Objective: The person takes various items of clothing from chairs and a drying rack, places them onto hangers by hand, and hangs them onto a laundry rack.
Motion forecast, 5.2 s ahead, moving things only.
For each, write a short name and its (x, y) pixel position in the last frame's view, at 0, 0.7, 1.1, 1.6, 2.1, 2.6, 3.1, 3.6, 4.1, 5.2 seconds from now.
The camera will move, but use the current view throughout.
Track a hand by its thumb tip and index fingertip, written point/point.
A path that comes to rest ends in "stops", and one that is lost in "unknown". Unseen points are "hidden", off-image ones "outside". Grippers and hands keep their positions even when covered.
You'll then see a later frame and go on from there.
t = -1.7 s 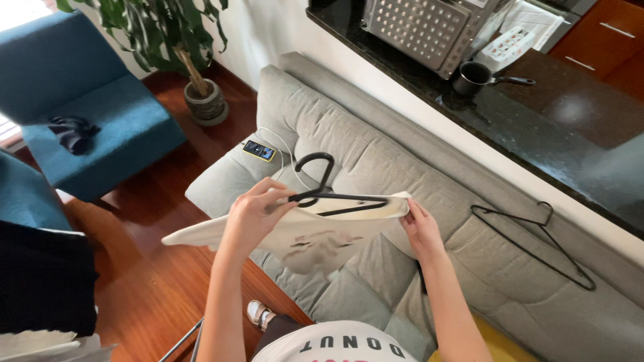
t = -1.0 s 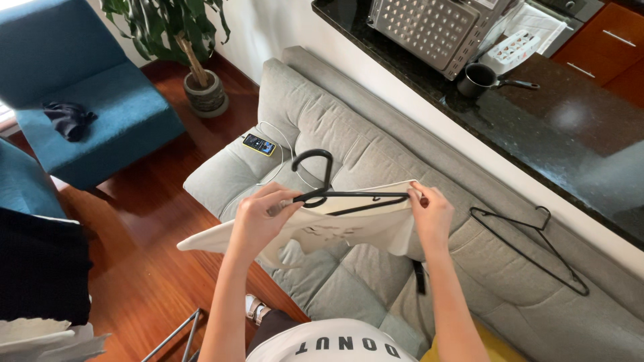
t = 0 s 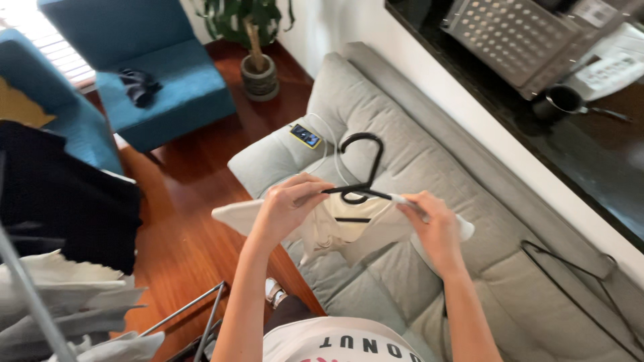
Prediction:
cream printed T-shirt: (342, 229) (272, 188) (206, 173) (154, 154) (98, 130) (69, 138) (80, 136) (86, 139) (83, 128) (90, 137)
black plastic hanger with loop: (357, 195) (247, 154) (177, 115) (84, 94) (33, 105) (16, 116) (27, 113) (28, 105) (22, 109) (26, 111)
left hand: (327, 195)/(332, 189) (180, 153)/(183, 146) (87, 174)/(93, 160) (56, 165)/(50, 143) (48, 150)/(39, 137) (41, 155)/(39, 150) (45, 182)/(58, 194) (19, 185)/(32, 194) (23, 167)/(38, 172) (18, 199)/(15, 206)
right hand: (398, 208)/(401, 202) (305, 157)/(307, 150) (253, 110)/(254, 103) (143, 82)/(140, 77) (77, 95)/(75, 94) (37, 96)/(36, 96) (45, 95)/(37, 92) (59, 91)/(53, 88) (39, 97)/(36, 95) (47, 89)/(41, 88)

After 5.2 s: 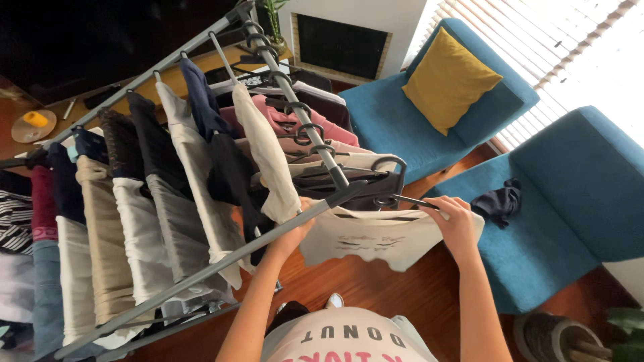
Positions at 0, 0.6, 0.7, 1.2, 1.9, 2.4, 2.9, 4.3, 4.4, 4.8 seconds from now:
cream printed T-shirt: (377, 237) (365, 217) (359, 216) (358, 221) (349, 207) stops
black plastic hanger with loop: (387, 204) (358, 190) (352, 192) (351, 197) (331, 192) (331, 192) (331, 192) hidden hidden hidden
left hand: (298, 207)/(292, 205) (314, 244)/(311, 223) (318, 247)/(316, 224) (321, 247)/(322, 230) (334, 259)/(343, 255) (404, 279)/(414, 284) (461, 272)/(469, 277) (486, 205)/(489, 199) (488, 205)/(489, 201) (494, 219)/(493, 221)
right hand: (422, 209)/(423, 202) (380, 189)/(381, 181) (373, 191)/(374, 184) (373, 197)/(371, 187) (392, 312)/(395, 295) (459, 361)/(454, 355) (522, 353)/(518, 344) (526, 210)/(521, 211) (529, 210)/(525, 210) (536, 218)/(532, 219)

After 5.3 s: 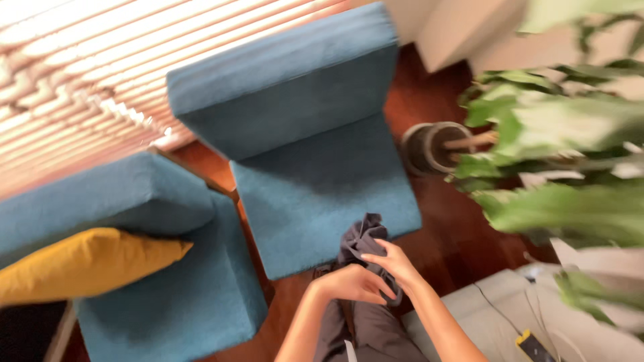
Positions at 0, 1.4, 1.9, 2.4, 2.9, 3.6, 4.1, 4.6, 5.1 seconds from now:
dark navy top: (366, 246) outside outside outside outside outside outside outside outside
left hand: (385, 303)/(394, 295) outside outside outside outside outside outside outside outside
right hand: (361, 258)/(373, 242) outside outside outside outside outside outside outside outside

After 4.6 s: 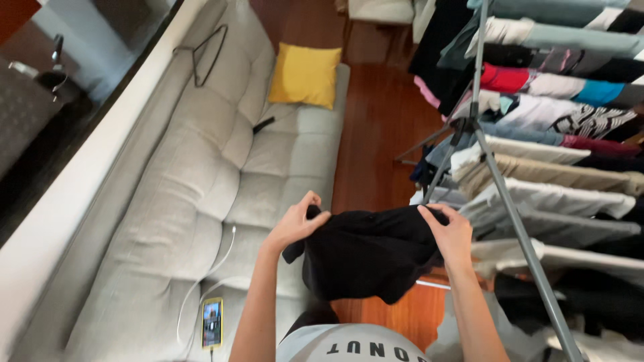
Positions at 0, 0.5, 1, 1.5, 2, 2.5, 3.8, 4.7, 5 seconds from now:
dark navy top: (367, 249) (356, 158) (362, 94) (368, 42) (325, 25) (287, 24) (252, 64) (264, 82) (263, 87)
thin black plastic hanger: (204, 55) (204, 55) (204, 55) (204, 55) (204, 55) (204, 55) (217, 64) (262, 103) (266, 113)
left hand: (329, 215)/(318, 207) (315, 170)/(307, 164) (306, 117)/(299, 110) (314, 82)/(309, 70) (311, 52)/(309, 45) (267, 64)/(263, 62) (262, 62)/(256, 60) (273, 84)/(263, 87) (275, 87)/(265, 90)
right hand: (419, 206)/(426, 204) (389, 127)/(397, 127) (387, 41)/(391, 38) (353, 8)/(353, 9) outside outside (219, 53)/(213, 53) (275, 90)/(271, 91) (291, 111)/(276, 114)

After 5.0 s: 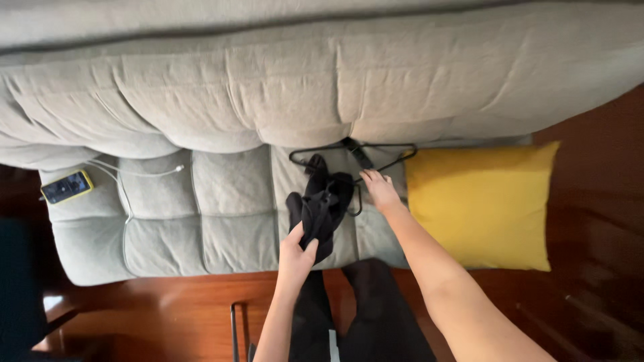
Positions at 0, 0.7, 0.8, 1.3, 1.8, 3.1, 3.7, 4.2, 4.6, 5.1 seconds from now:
dark navy top: (322, 206) (309, 211) (305, 217) (272, 276) (257, 346) (280, 249) outside outside outside outside
thin black plastic hanger: (352, 161) (354, 168) (354, 172) (461, 269) outside hidden (309, 325) outside outside outside
left hand: (316, 238)/(314, 214) (296, 250)/(300, 235) (291, 252)/(296, 233) (269, 293)/(261, 227) (260, 358)/(285, 275) unknown
right hand: (369, 197)/(361, 173) (360, 186)/(353, 178) (361, 191)/(350, 181) (475, 252)/(463, 267) outside (405, 203)/(404, 193) (539, 269)/(579, 220) outside outside outside

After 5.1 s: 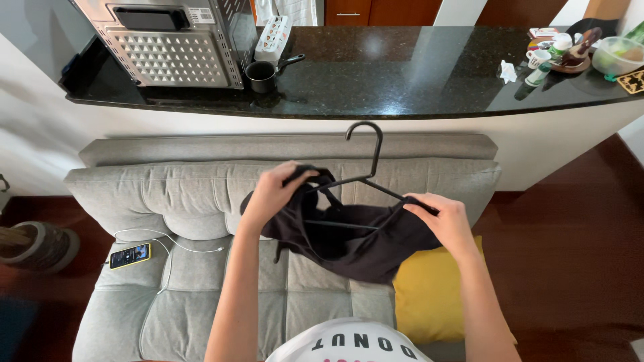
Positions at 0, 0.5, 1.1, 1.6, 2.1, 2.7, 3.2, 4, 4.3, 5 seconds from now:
dark navy top: (347, 239) (367, 247) (362, 243) (396, 237) (417, 236) (421, 261) (398, 232) (389, 249) (412, 261) outside
thin black plastic hanger: (352, 201) (337, 213) (348, 213) (370, 183) (381, 185) (422, 209) (414, 202) (418, 212) (447, 242) outside
left hand: (311, 175)/(313, 174) (335, 150)/(338, 152) (351, 180)/(374, 188) (314, 210)/(321, 205) (376, 243)/(379, 230) (329, 208)/(326, 208) (320, 181)/(321, 176) (347, 178)/(353, 170) (382, 190)/(387, 187) (535, 292)/(539, 294)
right hand: (405, 207)/(404, 197) (384, 223)/(382, 213) (388, 221)/(388, 212) (419, 194)/(421, 185) (444, 199)/(447, 189) (478, 230)/(480, 219) (466, 227)/(468, 214) (466, 245)/(473, 237) (494, 291)/(507, 286) outside

